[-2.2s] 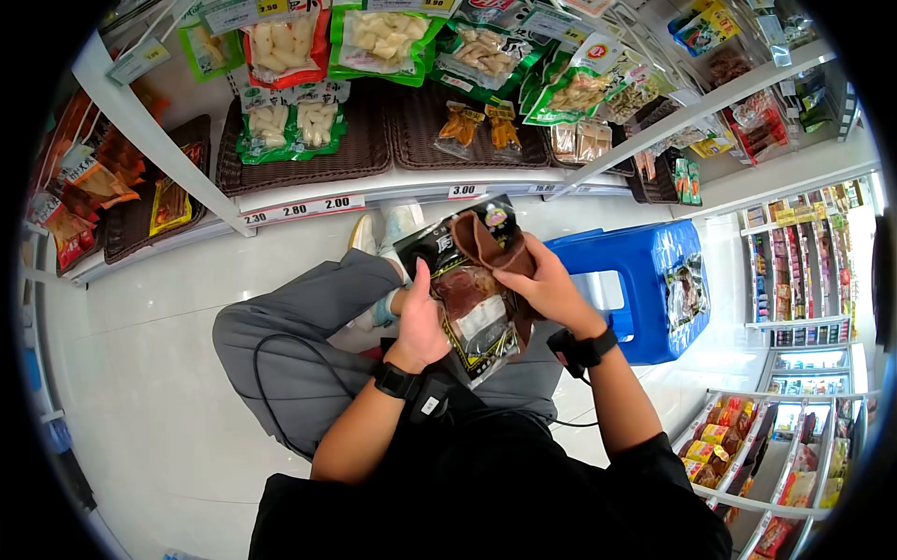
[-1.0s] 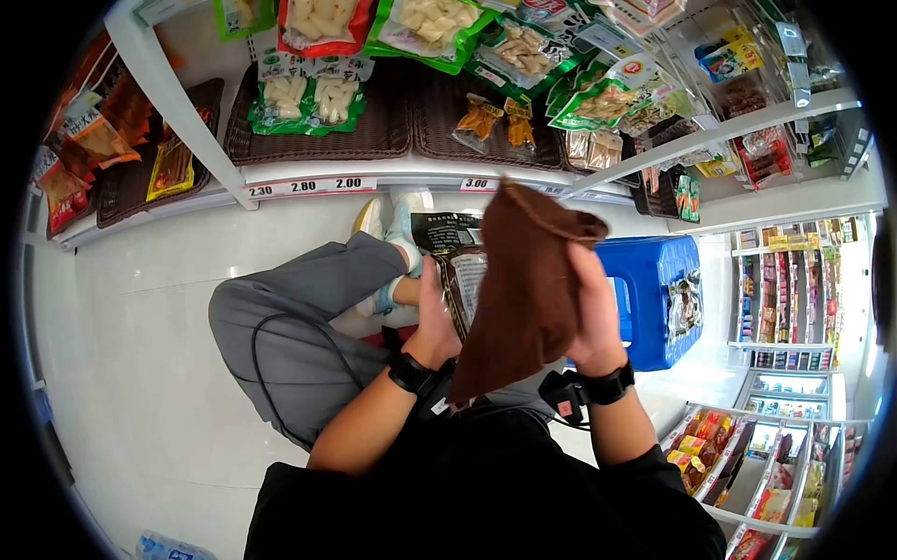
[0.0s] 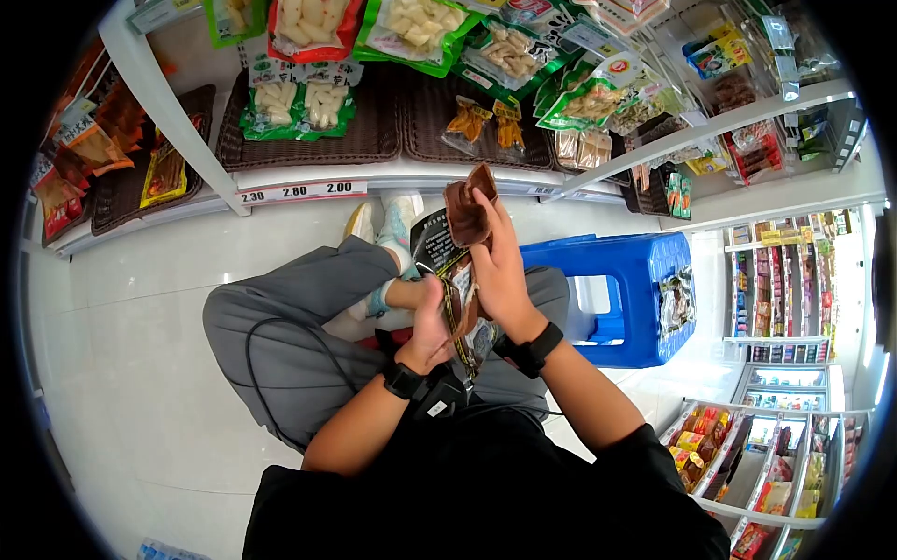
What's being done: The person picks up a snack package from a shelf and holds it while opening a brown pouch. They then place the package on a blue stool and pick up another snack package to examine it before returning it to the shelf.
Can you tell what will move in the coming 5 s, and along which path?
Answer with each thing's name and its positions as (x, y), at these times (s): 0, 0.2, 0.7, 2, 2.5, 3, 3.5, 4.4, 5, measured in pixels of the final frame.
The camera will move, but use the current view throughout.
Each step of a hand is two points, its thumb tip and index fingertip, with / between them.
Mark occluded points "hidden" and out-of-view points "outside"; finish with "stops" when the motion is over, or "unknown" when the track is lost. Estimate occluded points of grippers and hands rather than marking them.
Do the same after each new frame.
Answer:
brown cloth: (469, 207) (450, 229) (427, 299) (576, 323) (693, 357) (671, 356) (656, 387) (475, 284) (485, 276)
black and yellow meat snack package: (451, 273) (428, 275) (405, 251) (503, 251) (702, 297) (680, 305) stops
left hand: (412, 263)/(473, 249) (410, 254)/(462, 238) (364, 236)/(438, 228) (437, 235)/(436, 198) (449, 236)/(459, 212) (450, 238)/(461, 217) (454, 244)/(472, 226) unknown
right hand: (477, 233)/(480, 192) (451, 266)/(453, 219) (418, 374)/(432, 284) (572, 293)/(566, 286) (725, 334)/(710, 321) (699, 340)/(684, 330) (676, 379)/(663, 368) (488, 263)/(465, 253) (501, 251)/(479, 242)

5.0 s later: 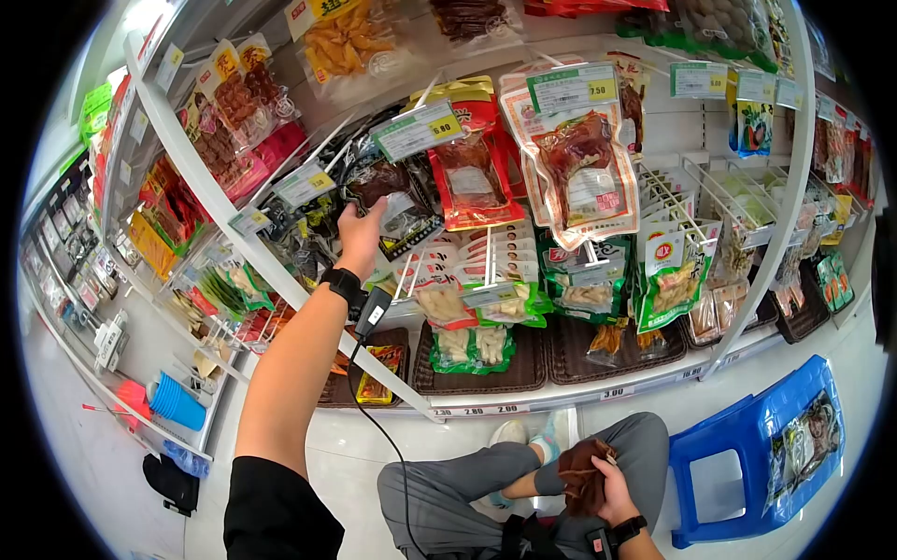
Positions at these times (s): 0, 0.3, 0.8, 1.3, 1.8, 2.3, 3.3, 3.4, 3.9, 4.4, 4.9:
brown cloth: (583, 475) (584, 476) (580, 481) (584, 488) (670, 449) (582, 475) (685, 460) (662, 454) (616, 457) (647, 440) (554, 481)
black and yellow meat snack package: (388, 196) (388, 215) (347, 255) (352, 358) (548, 481) (562, 511) (635, 480) (620, 466) (573, 451) (613, 413) (543, 438)
left hand: (381, 195)/(367, 193) (365, 197)/(369, 196) (318, 235)/(332, 231) (319, 343)/(335, 329) (520, 466)/(544, 450) (579, 513)/(593, 474) (634, 492)/(655, 464) (619, 470)/(653, 449) (554, 434)/(593, 418) (566, 433)/(576, 404) (518, 422)/(561, 407)
right hand: (595, 455)/(582, 449) (595, 456)/(584, 450) (592, 460)/(580, 455) (600, 467)/(582, 462) (659, 464)/(681, 426) (577, 510)/(592, 464) (646, 492)/(694, 448) (632, 497)/(676, 452) (602, 488)/(648, 435) (641, 467)/(659, 445) (550, 500)/(569, 454)

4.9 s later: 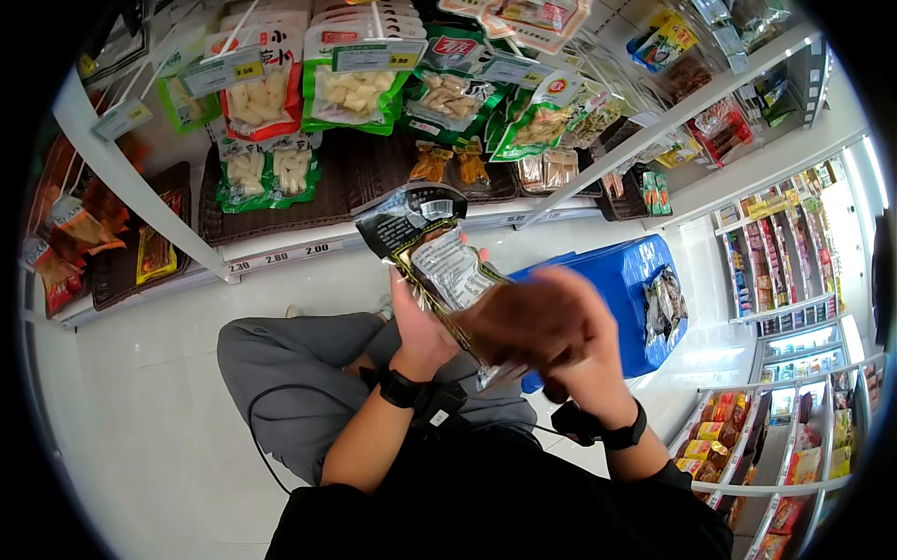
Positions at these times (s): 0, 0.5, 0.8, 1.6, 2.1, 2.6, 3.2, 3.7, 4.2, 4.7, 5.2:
brown cloth: (521, 322) (466, 219) (413, 250) (418, 335) (416, 252) (508, 321) (663, 348) (690, 308) (695, 362) (685, 374) (565, 342)
black and yellow meat snack package: (442, 269) (464, 294) (420, 280) (418, 271) (394, 275) (459, 266) (659, 268) (685, 275) (668, 282) stops
left hand: (393, 251)/(453, 226) (412, 304)/(475, 248) (386, 281)/(439, 227) (353, 254)/(448, 227) (342, 274)/(410, 228) (402, 244)/(451, 213) (656, 305)/(659, 262) (678, 277)/(694, 267) (651, 285)/(672, 291) (657, 300)/(668, 281) (642, 193)/(646, 169)
right hand: (524, 350)/(532, 281) (475, 251)/(466, 192) (440, 291)/(422, 235) (454, 348)/(417, 320) (438, 304)/(433, 255) (502, 380)/(518, 307) (672, 326)/(669, 302) (708, 287)/(699, 283) (709, 355)/(696, 340) (698, 374)/(684, 356) (584, 325)/(550, 312)

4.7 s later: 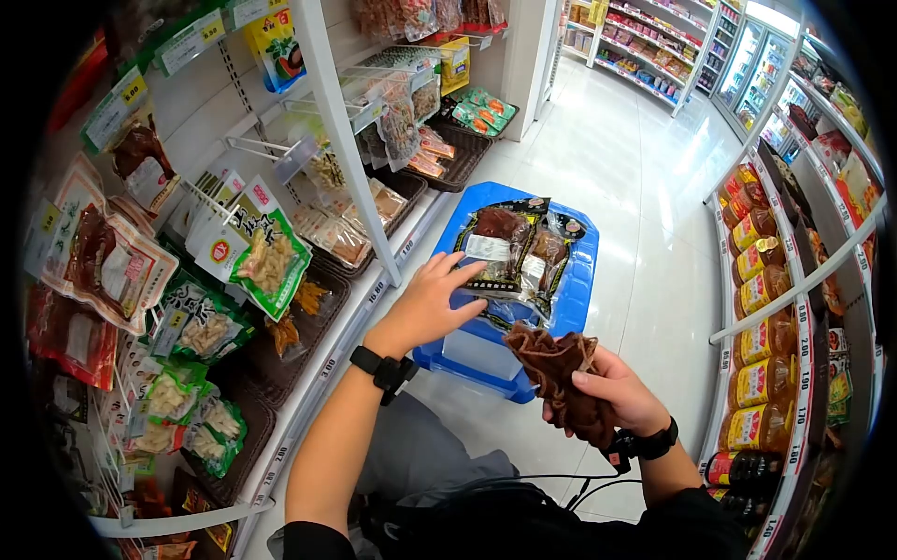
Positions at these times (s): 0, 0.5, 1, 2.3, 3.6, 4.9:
brown cloth: (561, 378) (394, 453) (361, 450) (353, 447) (313, 453) (256, 479)
black and yellow meat snack package: hidden (55, 387) (55, 387) (59, 423) (243, 519) (311, 522)
left hand: (479, 299)/(480, 259) (225, 386)/(212, 358) unknown
right hand: (577, 369)/(551, 346) (392, 431)/(366, 436) (355, 426)/(336, 438) (347, 426)/(331, 437) (302, 436)/(288, 428) (271, 483)/(265, 477)

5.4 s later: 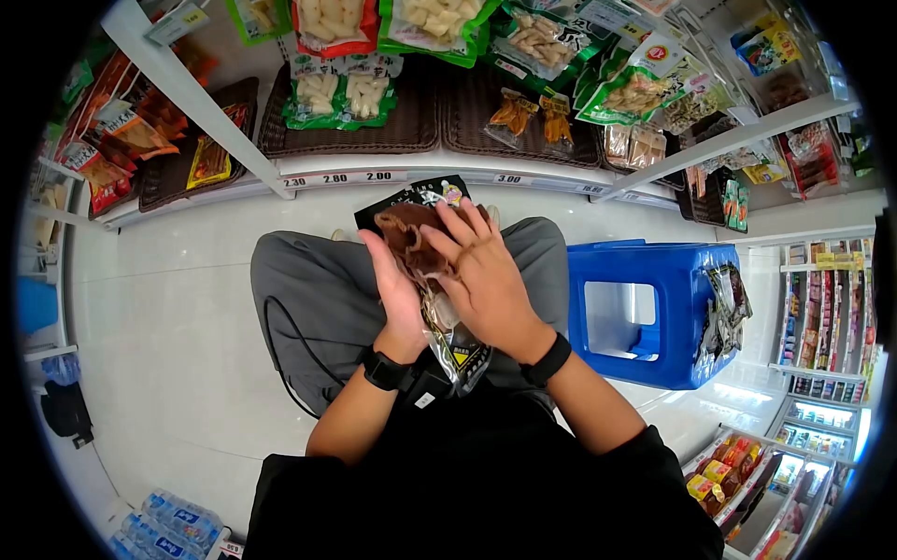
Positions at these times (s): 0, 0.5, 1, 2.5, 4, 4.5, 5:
brown cloth: (413, 241) (426, 210) (465, 252) (647, 224) (527, 168) (470, 238) (464, 238)
black and yellow meat snack package: (432, 287) (413, 283) (410, 274) (445, 228) (470, 247) (460, 258) (459, 245)
left hand: (357, 229)/(421, 200) (327, 230)/(420, 193) (319, 222)/(422, 185) (360, 197)/(430, 162) (398, 215)/(460, 191) (411, 220)/(474, 224) (404, 213)/(473, 207)
right hand: (436, 274)/(424, 231) (431, 264)/(423, 219) (458, 322)/(446, 268) (627, 245)/(649, 212) (554, 201)/(549, 158) (488, 270)/(466, 226) (497, 269)/(468, 231)

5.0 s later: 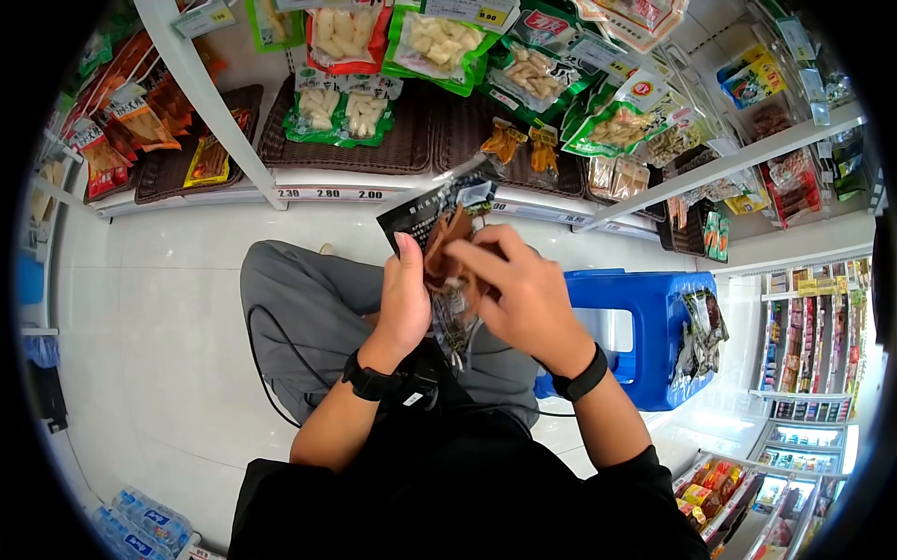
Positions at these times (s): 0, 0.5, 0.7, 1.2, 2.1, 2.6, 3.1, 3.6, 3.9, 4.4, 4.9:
brown cloth: (451, 252) (460, 245) (451, 289) (456, 271) (573, 319) (648, 340) (550, 312) (511, 281) (507, 283) (515, 288) (530, 290)
black and yellow meat snack package: (446, 259) (420, 242) (433, 243) (414, 235) (566, 273) (590, 346) (458, 210) (364, 139) (377, 153) (403, 124) (403, 124)
left hand: (399, 225)/(460, 225) (363, 221)/(433, 201) (362, 216)/(430, 202) (345, 209)/(409, 189) (454, 232)/(495, 227) (509, 309)/(511, 274) (384, 204)/(405, 207) (343, 152)/(363, 157) (368, 173)/(379, 175) (455, 134)/(469, 131) outside
right hand: (480, 283)/(455, 246) (449, 304)/(453, 252) (444, 350)/(431, 313) (468, 316)/(452, 265) (585, 348)/(607, 315) (641, 369)/(645, 327) (575, 298)/(553, 287) (536, 270)/(507, 264) (533, 269)/(504, 262) (548, 273)/(514, 261) (568, 282)/(538, 261)

